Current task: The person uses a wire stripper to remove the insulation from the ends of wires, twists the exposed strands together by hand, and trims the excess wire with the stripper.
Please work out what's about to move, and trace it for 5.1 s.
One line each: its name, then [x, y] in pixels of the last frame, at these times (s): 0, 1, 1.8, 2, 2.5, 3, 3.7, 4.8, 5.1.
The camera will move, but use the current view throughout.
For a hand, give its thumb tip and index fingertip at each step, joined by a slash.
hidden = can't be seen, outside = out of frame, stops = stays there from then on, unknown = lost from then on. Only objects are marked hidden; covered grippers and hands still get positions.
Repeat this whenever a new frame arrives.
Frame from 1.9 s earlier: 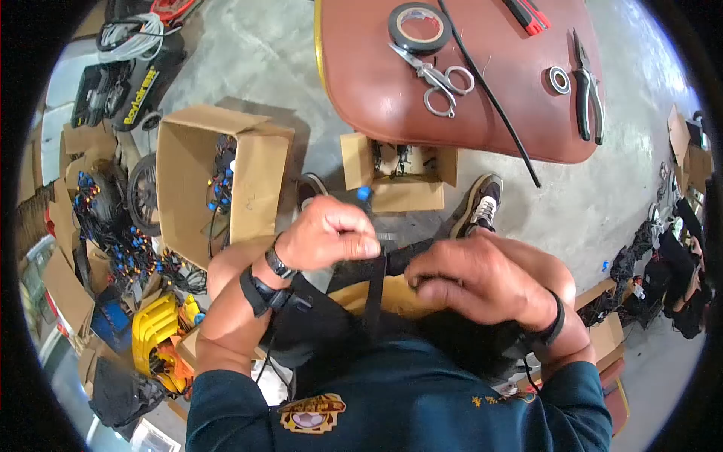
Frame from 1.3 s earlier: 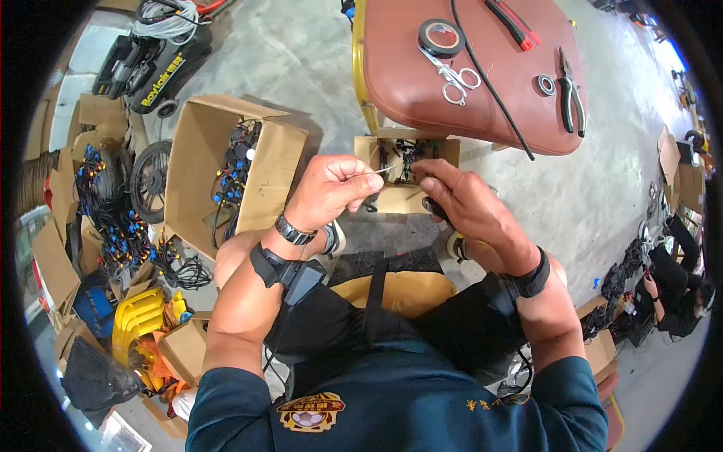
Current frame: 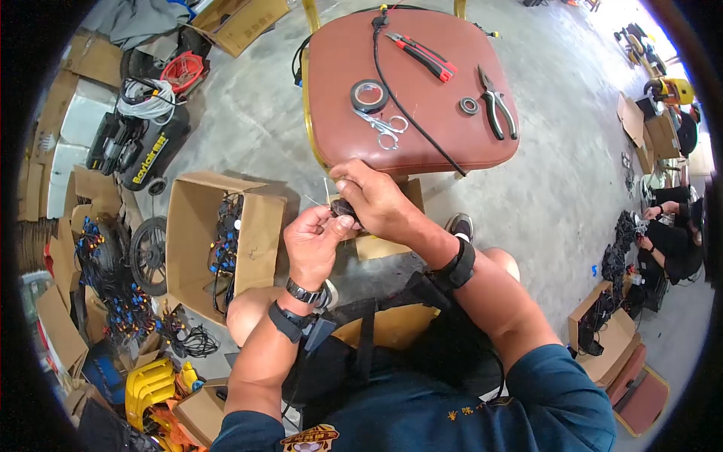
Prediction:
yellow-handled wire stripper: [345, 210] [456, 91] [433, 100] stops
short black cable with blue connector: [330, 210] [318, 194] [338, 214] [349, 213] [348, 203] [329, 201] [325, 199] [332, 202] [332, 202]
left hand: [348, 218]/[345, 212] [311, 199]/[306, 192] [349, 218]/[339, 219] [359, 216]/[350, 217] [350, 209]/[346, 201] [330, 206]/[329, 204] [325, 204]/[329, 200] [332, 210]/[333, 204] [331, 210]/[330, 204]
right hand: [345, 184]/[339, 176] [456, 106]/[460, 86] [349, 198]/[347, 198] [358, 192]/[359, 198] [359, 175]/[364, 186] [352, 174]/[353, 184] [351, 180]/[346, 181] [355, 188]/[352, 188] [354, 188]/[350, 189]

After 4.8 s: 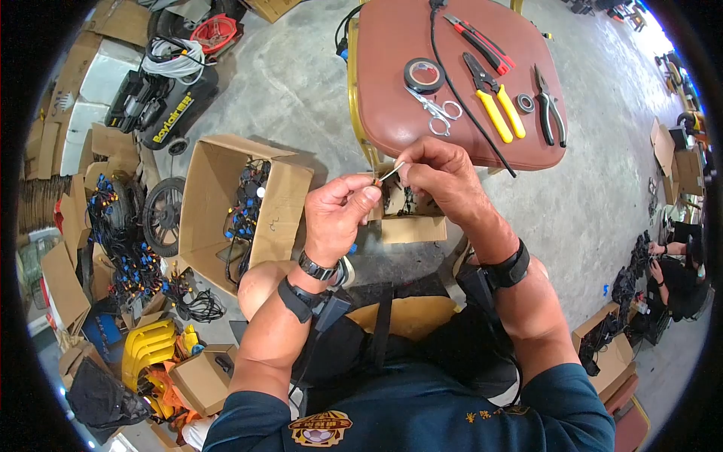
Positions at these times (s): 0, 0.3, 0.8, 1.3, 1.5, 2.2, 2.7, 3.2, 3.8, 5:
short black cable with blue connector: [376, 183] [376, 183] [385, 193] [386, 192] [384, 192] [379, 187] [387, 186] [394, 194] [392, 202] [380, 196]
right hand: [405, 172]/[402, 171] [404, 172]/[398, 172] [416, 176]/[409, 177] [415, 175]/[410, 175] [415, 174]/[407, 173] [408, 173]/[405, 170] [408, 170]/[405, 167] [414, 175]/[411, 168] [413, 179]/[411, 179] [398, 180]/[396, 185]

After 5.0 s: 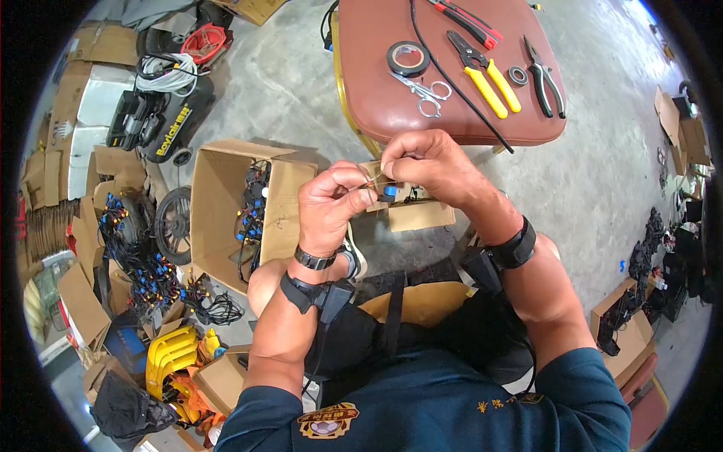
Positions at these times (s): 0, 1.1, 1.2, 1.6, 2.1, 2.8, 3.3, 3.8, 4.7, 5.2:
left hand: [373, 194]/[365, 187] [363, 181]/[373, 178] [361, 180]/[370, 175] [361, 179]/[365, 178] [363, 181]/[366, 180] [366, 179]/[368, 176] [374, 182]/[372, 180] [363, 177]/[365, 176] stops

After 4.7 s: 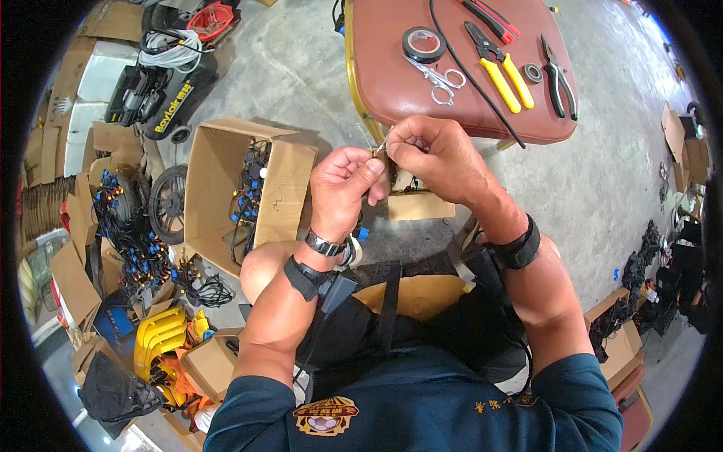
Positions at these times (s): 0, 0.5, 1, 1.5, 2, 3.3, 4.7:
short black cable with blue connector: [372, 177] [370, 175] [372, 185] [371, 177] [356, 185] [379, 169] [369, 155]
left hand: [375, 162]/[374, 160] [373, 162]/[373, 160] [375, 167]/[377, 164] [374, 161]/[375, 160] [356, 158]/[360, 158] [380, 165]/[382, 166] [367, 154]/[370, 153]
right hand: [398, 152]/[396, 153] [399, 152]/[398, 151] [398, 156]/[396, 152] [397, 154]/[394, 153] [422, 171]/[420, 167] [406, 154]/[400, 148] [395, 158]/[390, 156]

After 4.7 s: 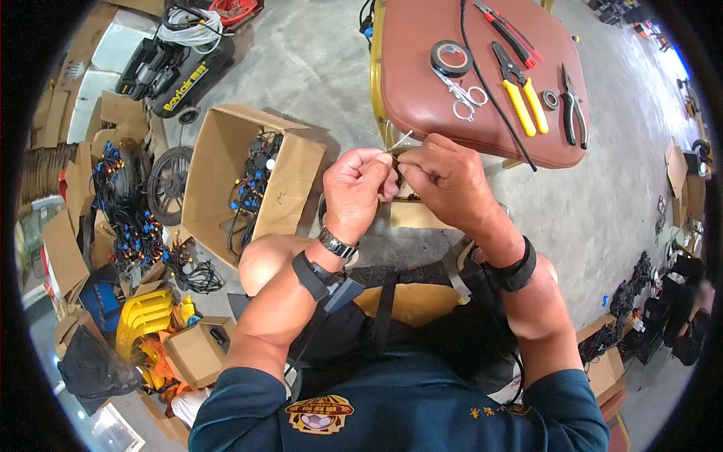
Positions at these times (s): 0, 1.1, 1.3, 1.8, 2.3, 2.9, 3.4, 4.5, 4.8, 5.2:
short black cable with blue connector: [389, 159] [391, 166] [391, 164] [387, 161] [396, 168] [399, 170] [394, 168] [405, 175] [405, 178] [390, 160]
left hand: [386, 158]/[388, 158] [401, 172]/[393, 166] [397, 170]/[390, 163] [392, 168]/[387, 160] [398, 177]/[394, 173] [399, 176]/[396, 171] [396, 177]/[394, 167] [400, 179]/[401, 175] [404, 185]/[407, 179] [392, 168]/[391, 160]
right hand: [414, 166]/[410, 163] [420, 157]/[421, 151] [422, 153]/[423, 150] [421, 155]/[420, 153] [424, 150]/[420, 154] [423, 152]/[422, 157] [424, 154]/[418, 157] [428, 160]/[427, 155] [429, 162]/[424, 158] [432, 157]/[427, 154]

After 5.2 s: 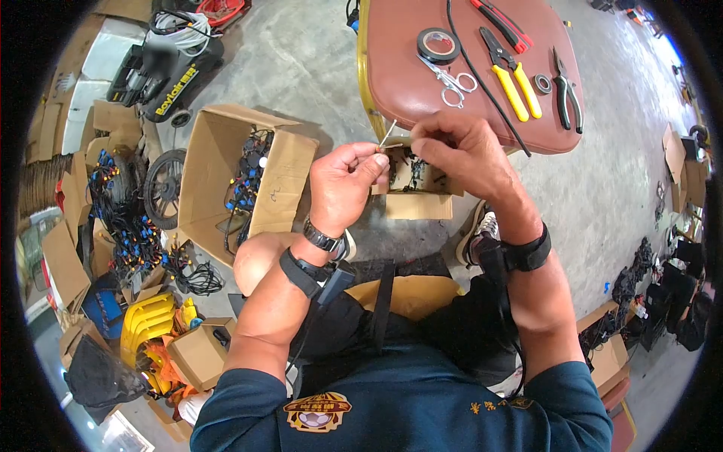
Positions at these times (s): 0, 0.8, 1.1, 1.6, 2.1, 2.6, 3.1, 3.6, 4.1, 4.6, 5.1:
short black cable with blue connector: [380, 151] [381, 161] [383, 161] [384, 164] [387, 165] [386, 165] [384, 162] [384, 162] [386, 173] [388, 172] [386, 165]
left hand: [381, 160]/[381, 151] [387, 165]/[380, 160] [388, 168]/[381, 163] [390, 171]/[382, 168] [392, 171]/[384, 167] [390, 173]/[385, 168] [390, 169]/[385, 163] [392, 171]/[385, 167] [387, 173]/[384, 172] [389, 173]/[376, 176] [388, 167]/[381, 171]

